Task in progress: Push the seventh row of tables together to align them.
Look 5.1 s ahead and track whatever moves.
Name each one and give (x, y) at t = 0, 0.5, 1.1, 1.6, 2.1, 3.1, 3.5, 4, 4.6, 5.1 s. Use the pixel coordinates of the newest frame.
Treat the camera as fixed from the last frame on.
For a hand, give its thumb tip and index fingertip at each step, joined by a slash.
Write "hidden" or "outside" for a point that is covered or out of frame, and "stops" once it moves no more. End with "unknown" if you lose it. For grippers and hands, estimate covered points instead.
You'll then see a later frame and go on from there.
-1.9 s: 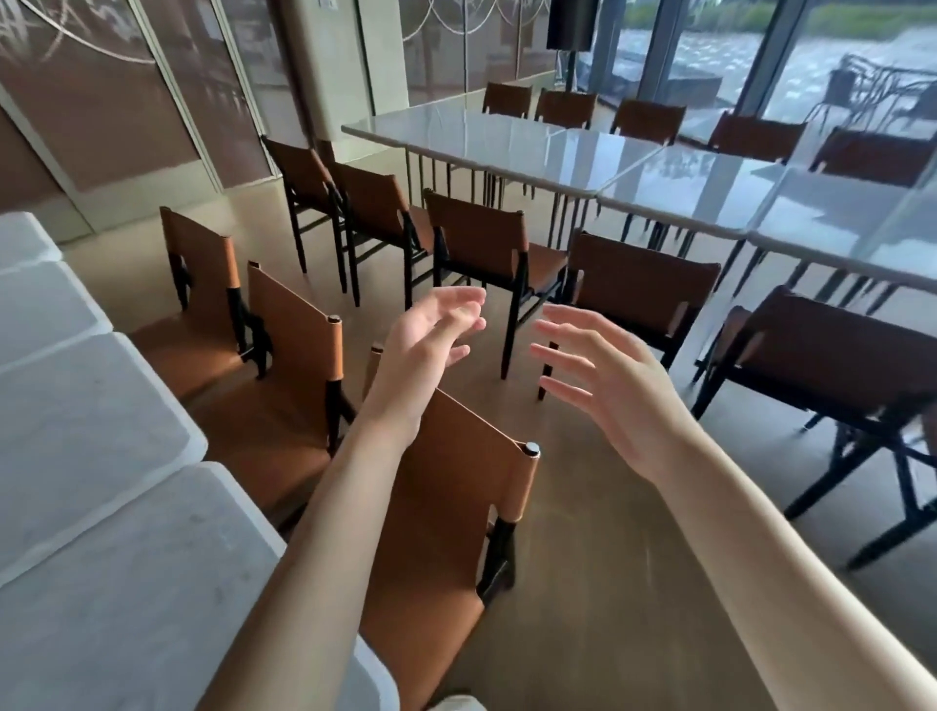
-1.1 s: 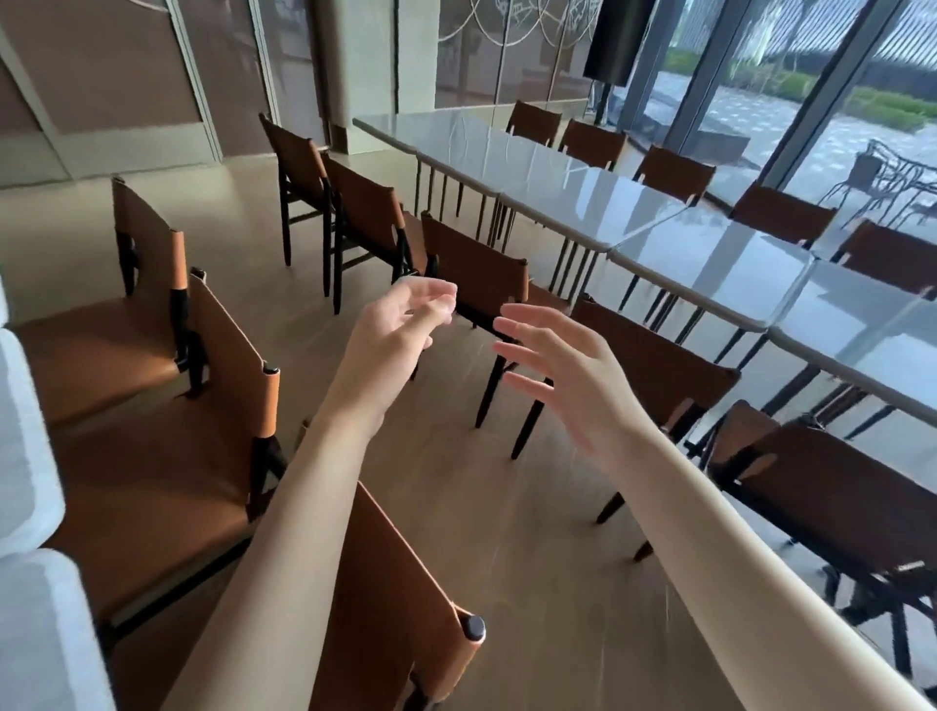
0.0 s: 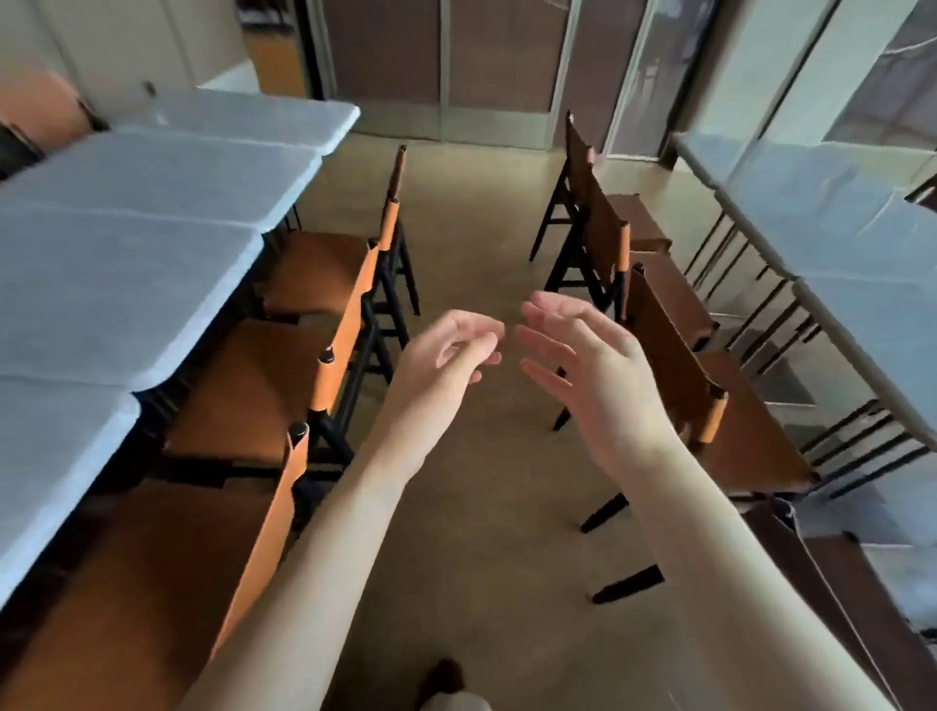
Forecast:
grey marble-top table: (161, 179) (161, 179) (161, 179) (161, 179) (161, 179) (161, 179) (161, 179) (161, 179) (161, 179) (205, 157)
left hand: (490, 337)/(506, 334) (353, 216)/(372, 220) (377, 154)/(380, 154) (374, 125)/(381, 120) (304, 123)/(309, 119) (302, 79)/(298, 76) (334, 62)/(335, 56) (333, 57)/(334, 56) (281, 173)/(290, 175) (257, 193)/(269, 216)
right hand: (548, 319)/(528, 302) (409, 178)/(390, 180) (396, 93)/(381, 96) (388, 78)/(378, 78) (336, 69)/(329, 69) (329, 43)/(321, 44) (362, 32)/(356, 31) (349, 29)/(342, 28) (278, 144)/(291, 161) (283, 155)/(287, 178)

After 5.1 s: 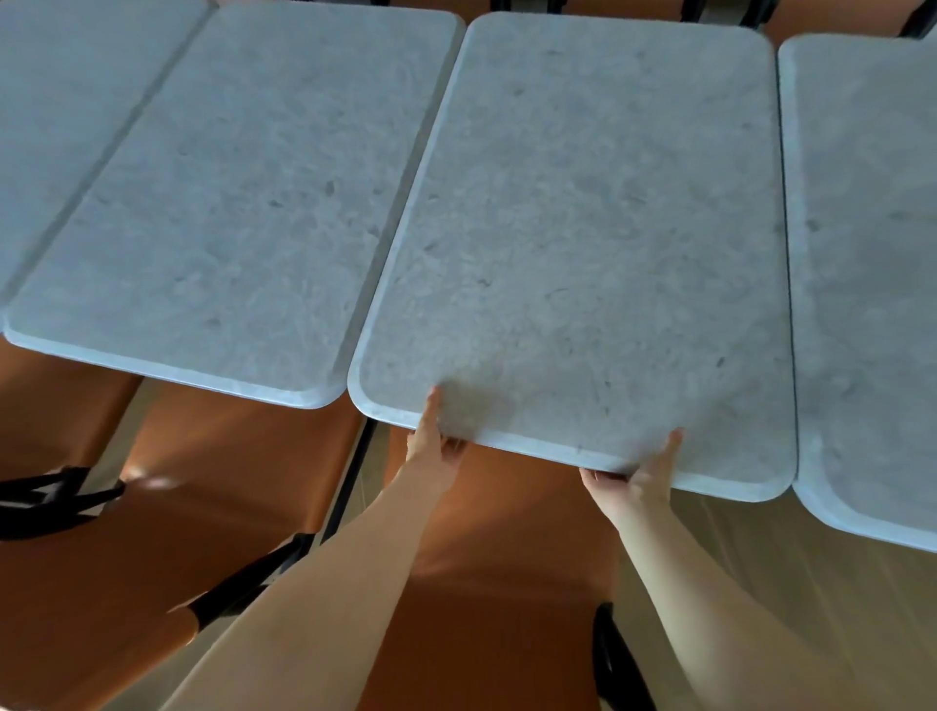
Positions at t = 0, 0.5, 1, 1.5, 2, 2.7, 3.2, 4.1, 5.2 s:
grey marble-top table: (593, 242) (591, 243) (586, 250) (559, 254) stops
grey marble-top table: (871, 279) (871, 279) (871, 279) (871, 279) (871, 279) (871, 279) (871, 279) outside outside
left hand: (446, 382)/(445, 406) (449, 395)/(447, 401) (447, 411)/(445, 418) (477, 450)/(482, 459) outside outside outside (875, 460)/(826, 485) (896, 505)/(843, 507)
right hand: (667, 412)/(619, 424) (645, 430)/(617, 430) (638, 446)/(616, 443) (693, 541)/(668, 543) outside outside outside outside outside

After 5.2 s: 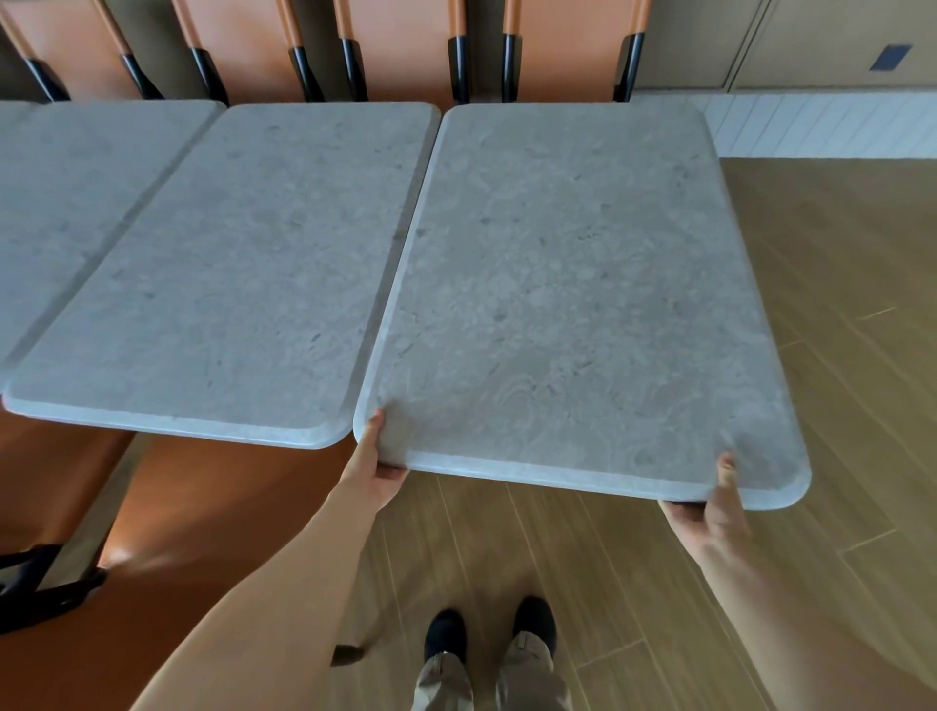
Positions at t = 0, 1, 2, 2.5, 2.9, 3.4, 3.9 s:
grey marble-top table: (581, 290) (585, 305) (570, 313) (562, 316) (563, 316) (563, 312) (569, 301)
left hand: (392, 408)/(394, 425) (458, 473)/(433, 414) (459, 487)/(461, 405) (458, 488)/(464, 408) (459, 483)/(464, 403) (458, 477)/(465, 396) (460, 473)/(464, 391)
right hand: (723, 443)/(701, 441) (620, 495)/(637, 500) (513, 506)/(534, 406) (509, 503)/(530, 405) (510, 499)/(529, 401) (507, 496)/(525, 392) (512, 486)/(535, 397)

